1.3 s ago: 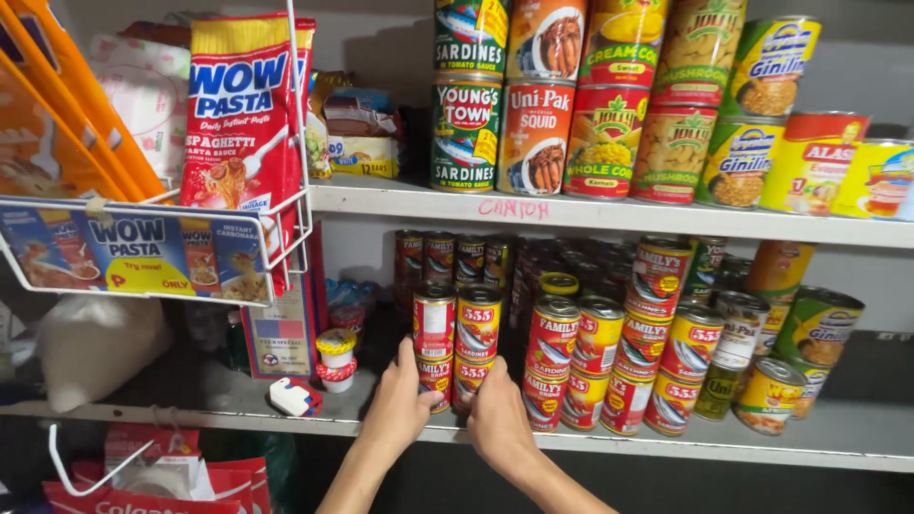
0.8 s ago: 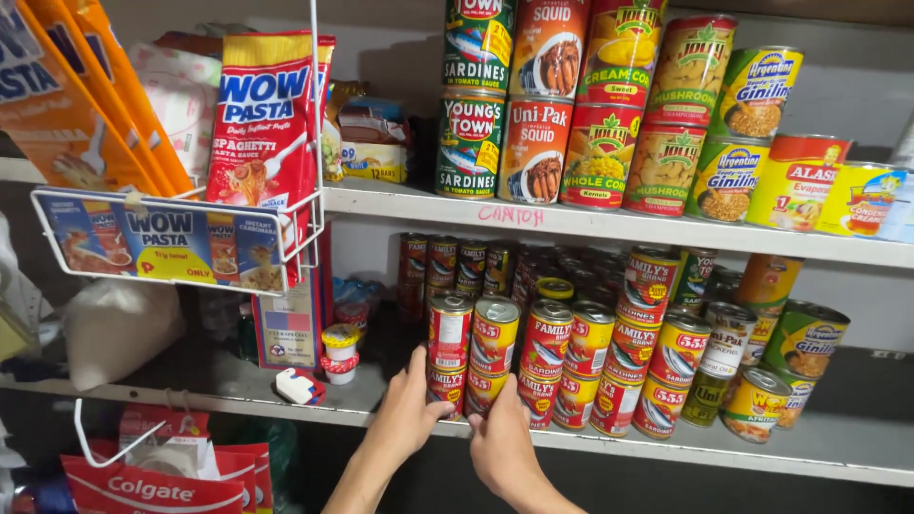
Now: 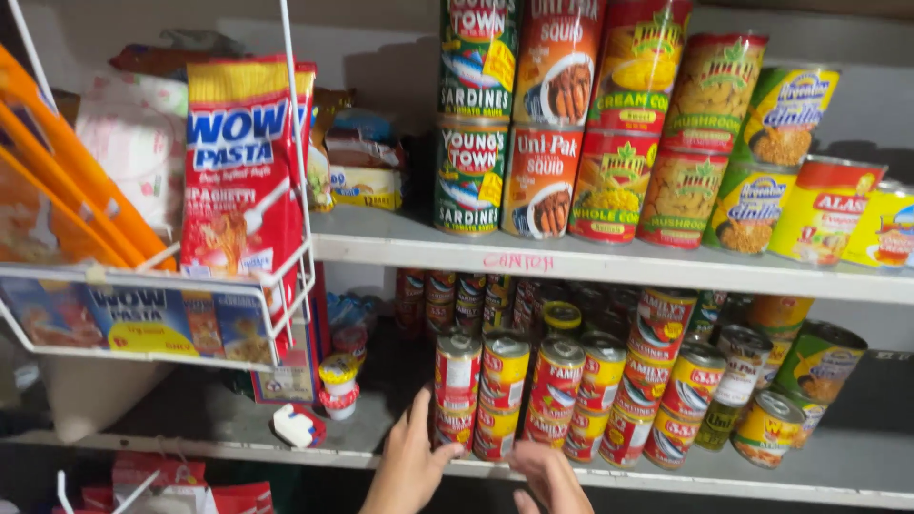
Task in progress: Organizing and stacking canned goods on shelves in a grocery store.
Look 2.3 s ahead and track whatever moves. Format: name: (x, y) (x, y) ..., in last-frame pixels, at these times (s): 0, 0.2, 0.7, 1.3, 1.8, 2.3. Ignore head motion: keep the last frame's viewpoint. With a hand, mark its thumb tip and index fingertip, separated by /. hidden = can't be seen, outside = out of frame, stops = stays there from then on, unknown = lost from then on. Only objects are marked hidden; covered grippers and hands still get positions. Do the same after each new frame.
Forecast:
left hand: (459, 445)/(427, 379) (467, 440)/(434, 374) (467, 444)/(429, 387) (474, 386)/(426, 333) (472, 366)/(445, 329) (475, 370)/(450, 323)

